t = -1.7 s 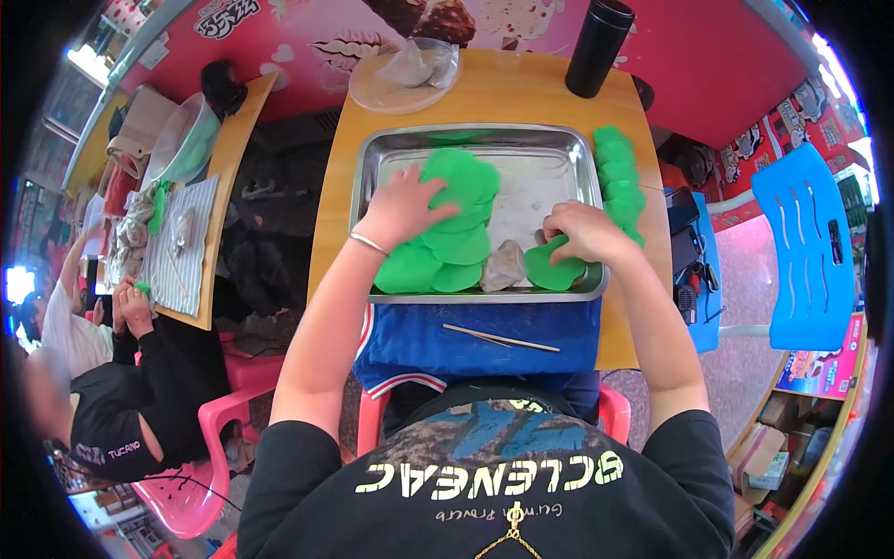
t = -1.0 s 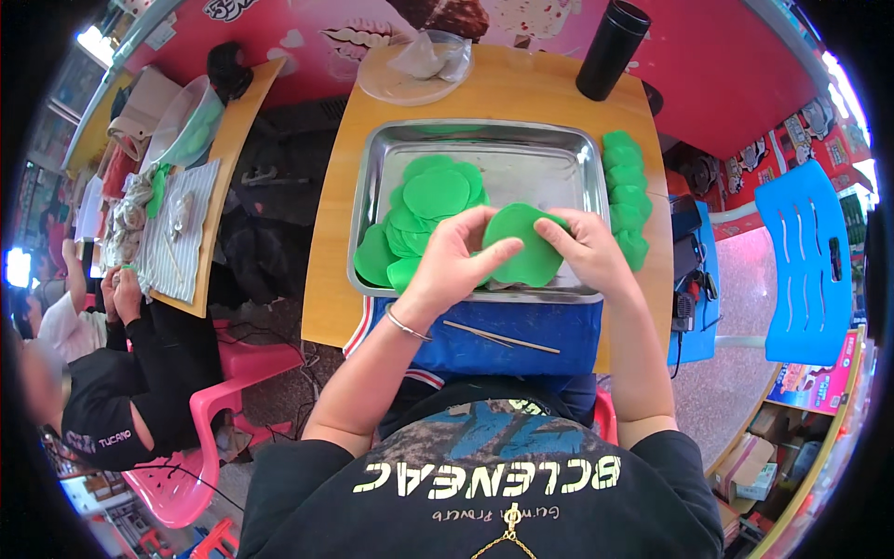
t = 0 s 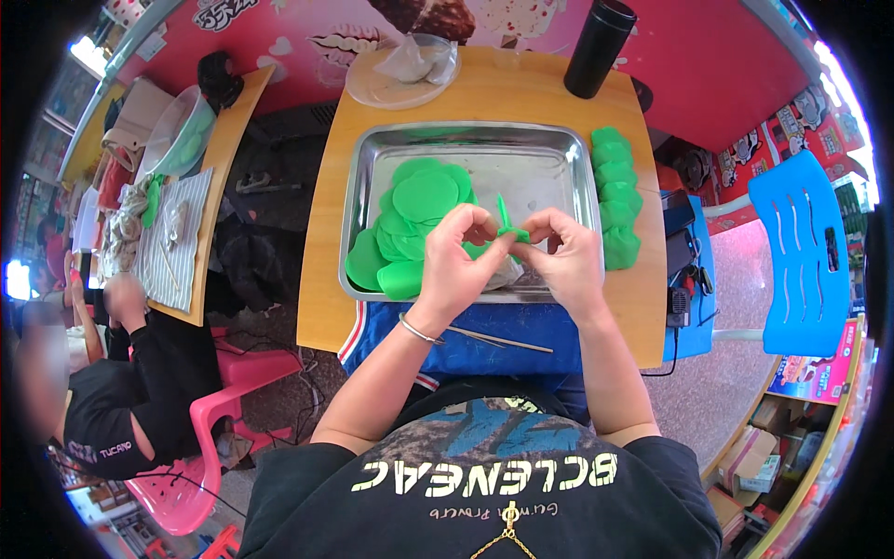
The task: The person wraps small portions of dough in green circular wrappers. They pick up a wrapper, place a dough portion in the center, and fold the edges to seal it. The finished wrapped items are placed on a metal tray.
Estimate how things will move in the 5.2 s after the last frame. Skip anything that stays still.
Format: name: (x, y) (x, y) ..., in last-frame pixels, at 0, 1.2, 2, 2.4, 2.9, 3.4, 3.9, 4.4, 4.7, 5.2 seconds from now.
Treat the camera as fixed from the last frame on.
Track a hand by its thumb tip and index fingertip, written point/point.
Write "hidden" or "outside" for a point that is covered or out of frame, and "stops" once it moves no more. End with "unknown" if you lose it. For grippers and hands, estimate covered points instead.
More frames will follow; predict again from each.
green circular wrapper: (504, 232) (505, 203) (502, 202) (505, 223) (502, 249) (495, 250) (493, 275) (508, 278) (530, 266) (542, 301)
left hand: (514, 239)/(492, 232) (501, 224)/(509, 207) (508, 234)/(503, 224) (502, 235)/(498, 230) (486, 251)/(497, 251) (476, 247)/(487, 253) (471, 253)/(491, 269) (493, 259)/(507, 256) (515, 259)/(526, 261) (516, 294)/(516, 296)
right hand: (513, 247)/(523, 232) (511, 226)/(524, 207) (517, 214)/(527, 200) (520, 232)/(521, 222) (517, 226)/(523, 215) (509, 263)/(517, 242) (514, 261)/(522, 242) (526, 266)/(524, 252) (546, 254)/(541, 249) (567, 279)/(562, 286)

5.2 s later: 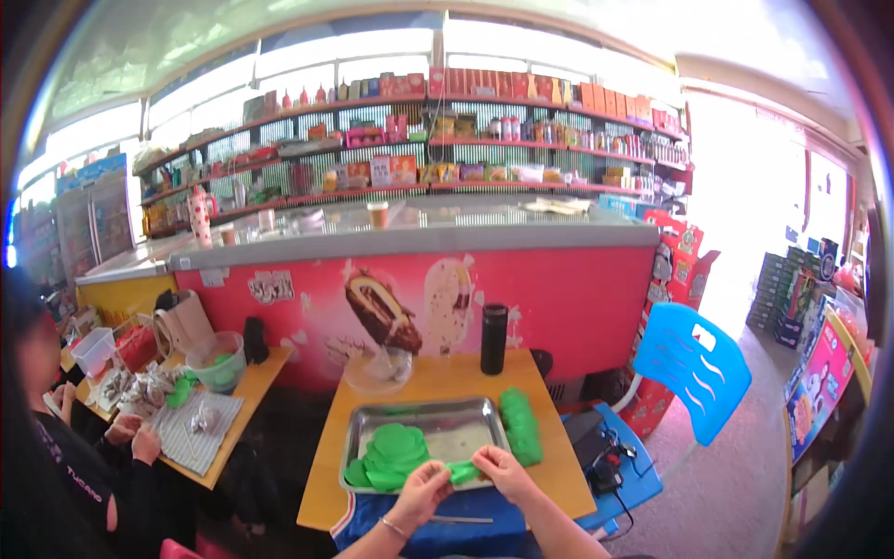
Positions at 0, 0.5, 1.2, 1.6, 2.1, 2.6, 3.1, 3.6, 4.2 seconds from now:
green circular wrapper: (462, 472) (451, 455) (442, 466) (429, 460) (437, 459) (432, 470) stops
left hand: (445, 468)/(446, 471) (435, 453)/(432, 446) (428, 459)/(429, 461) (413, 452)/(413, 456) (420, 454)/(424, 454) (424, 453)/(430, 461) (427, 449)/(433, 456) (425, 456)/(423, 466) (421, 453)/(426, 461)
right hand: (474, 457)/(474, 464) (447, 468)/(451, 458) (447, 450)/(454, 441) (474, 421)/(481, 421) (447, 462)/(449, 455) (430, 482)/(428, 474) (428, 491)/(427, 485) (440, 490)/(434, 490) (439, 486)/(434, 489)

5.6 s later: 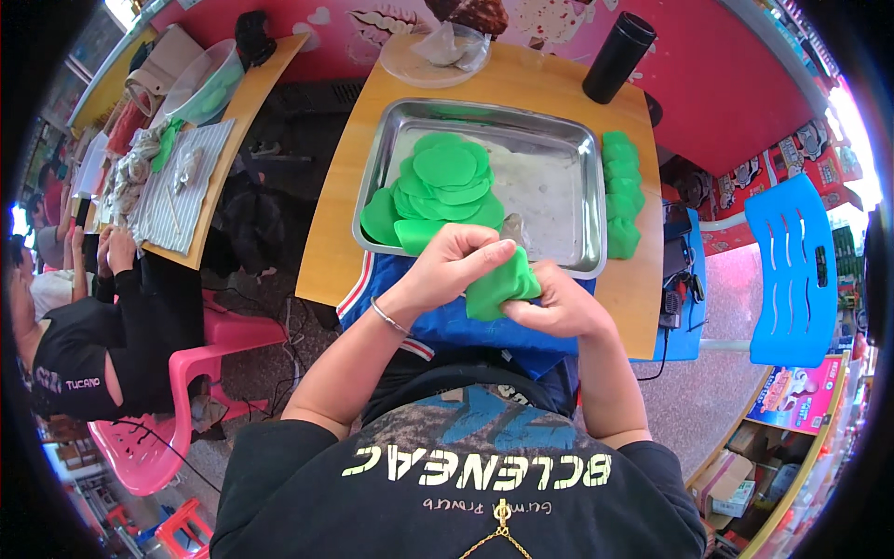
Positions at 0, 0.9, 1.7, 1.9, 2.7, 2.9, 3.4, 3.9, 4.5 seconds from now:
green circular wrapper: (501, 282) (497, 260) (481, 243) (396, 221) (461, 279) (494, 262) (491, 265) (491, 251) (491, 275)
beige crumpled dough portion: (515, 231) (515, 231) (515, 231) (515, 231) (534, 215) (538, 226) (552, 213) (541, 200) (554, 216)
left hand: (505, 245)/(487, 275) (484, 227)/(473, 249) (469, 216)/(476, 229) (375, 198)/(391, 199) (487, 240)/(479, 222) (526, 228)/(523, 194) (514, 230)/(511, 215) (506, 199)/(507, 198) (516, 212)/(516, 213)
right hand: (510, 306)/(506, 306) (515, 299)/(507, 302) (483, 283)/(479, 271) (519, 233)/(521, 221) (557, 199)/(555, 206) (553, 197)/(548, 205) (562, 194)/(569, 168) (556, 197)/(551, 190) (577, 200)/(575, 183)

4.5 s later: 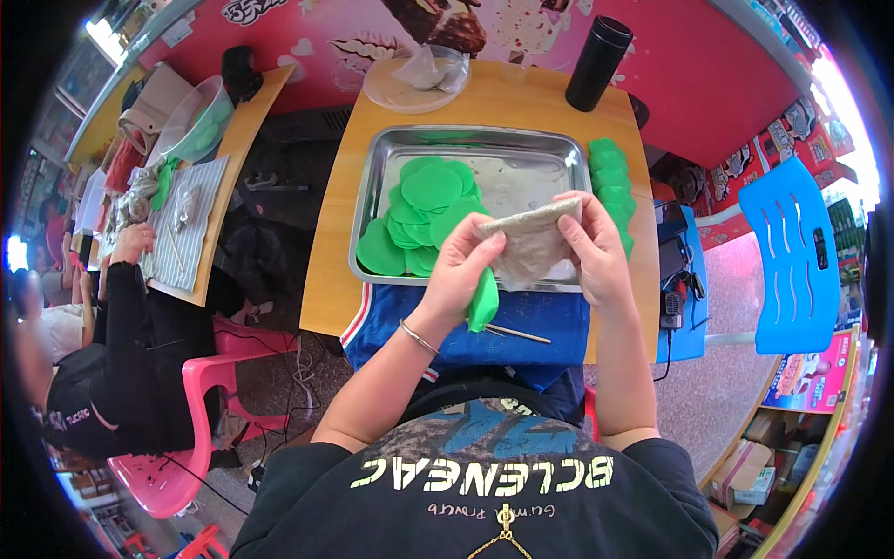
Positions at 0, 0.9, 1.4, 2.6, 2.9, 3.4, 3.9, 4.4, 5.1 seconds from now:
green circular wrapper: (483, 299) (487, 304) (489, 266) (489, 253) (496, 260) (496, 262) (501, 278) (497, 269) (496, 279)
beige crumpled dough portion: (532, 243) (534, 259) (555, 239) (549, 240) (542, 242) (544, 246) (543, 248) (541, 253) (538, 260)
left hand: (503, 236)/(503, 237) (516, 254)/(520, 241) (477, 239)/(480, 239) (474, 233)/(472, 234) (488, 239)/(485, 230) (514, 272)/(514, 252) (513, 259)/(505, 255) (504, 251)/(500, 252) (507, 258)/(509, 256)
right hand: (562, 217)/(559, 201) (518, 273)/(523, 243) (562, 241)/(553, 224) (534, 252)/(541, 242) (526, 257)/(531, 244) (530, 262)/(533, 245) (529, 268)/(529, 246) (523, 280)/(519, 255) (520, 278)/(521, 268)

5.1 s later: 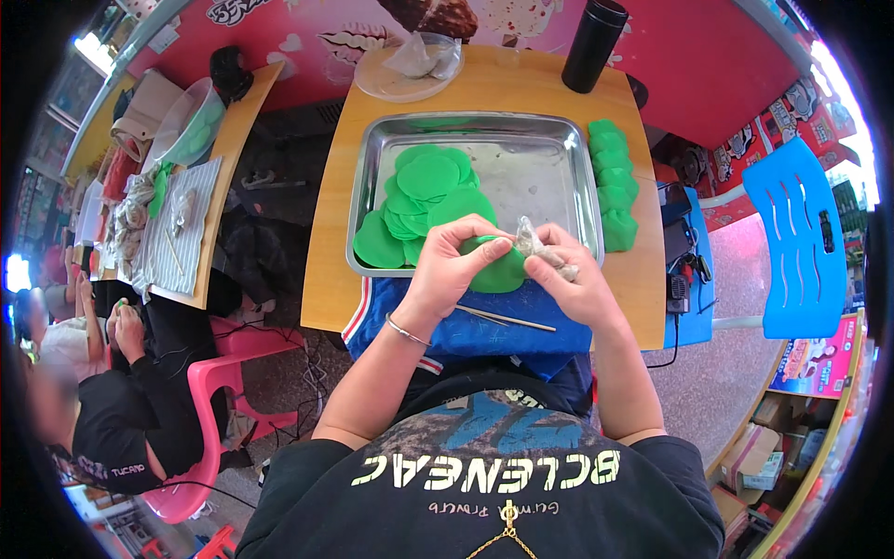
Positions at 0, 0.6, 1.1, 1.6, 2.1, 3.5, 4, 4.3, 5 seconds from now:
green circular wrapper: (497, 268) (500, 268) (500, 272) (499, 265) (502, 264) (488, 247) (492, 271) (499, 266) (501, 269)
beige crumpled dough portion: (539, 247) (543, 254) (550, 263) (553, 274) (552, 262) (541, 241) (535, 255) (541, 251) (545, 258)
left hand: (507, 246)/(510, 244) (510, 251)/(514, 243) (506, 252)/(509, 243) (508, 260)/(512, 251) (525, 265)/(524, 254) (525, 270)/(505, 227) (498, 247)/(501, 247) (503, 242)/(503, 245) (509, 251)/(509, 254)
right hand: (522, 266)/(523, 256) (529, 257)/(524, 256) (533, 262)/(533, 251) (533, 270)/(531, 261) (535, 263)/(542, 247) (528, 252)/(538, 229) (522, 267)/(527, 248) (527, 261)/(532, 247) (527, 279)/(527, 269)

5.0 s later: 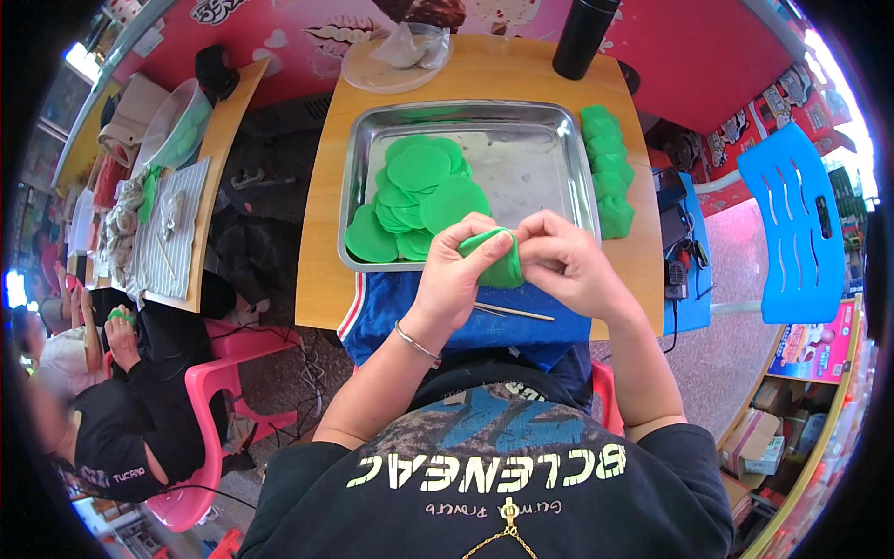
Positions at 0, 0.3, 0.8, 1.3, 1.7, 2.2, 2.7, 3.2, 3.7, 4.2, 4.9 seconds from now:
green circular wrapper: (497, 260) (500, 257) (513, 254) (518, 271) (514, 275) (512, 274) (512, 266) (497, 264) (492, 256) (498, 254) (481, 250)
beige crumpled dough portion: (542, 248) (544, 250) (555, 242) (549, 275) (541, 276) (543, 274) (540, 261) hidden hidden hidden hidden
left hand: (506, 241)/(506, 244) (523, 249)/(523, 245) (517, 254)/(525, 224) (511, 249)/(516, 254) (508, 250)/(515, 256) (506, 247)/(508, 255) (502, 240)/(506, 250) (508, 254)/(512, 246) (493, 246)/(502, 228) (503, 252)/(486, 205) (503, 252)/(506, 231)
right hand: (524, 269)/(524, 259) (524, 257)/(534, 232) (543, 249)/(558, 236) (541, 295)/(548, 277) (536, 278)/(542, 261) (541, 283)/(537, 271) (536, 272)/(547, 256) (516, 287)/(517, 259) (519, 278)/(515, 253) (520, 292)/(528, 266) (500, 282)/(495, 259)

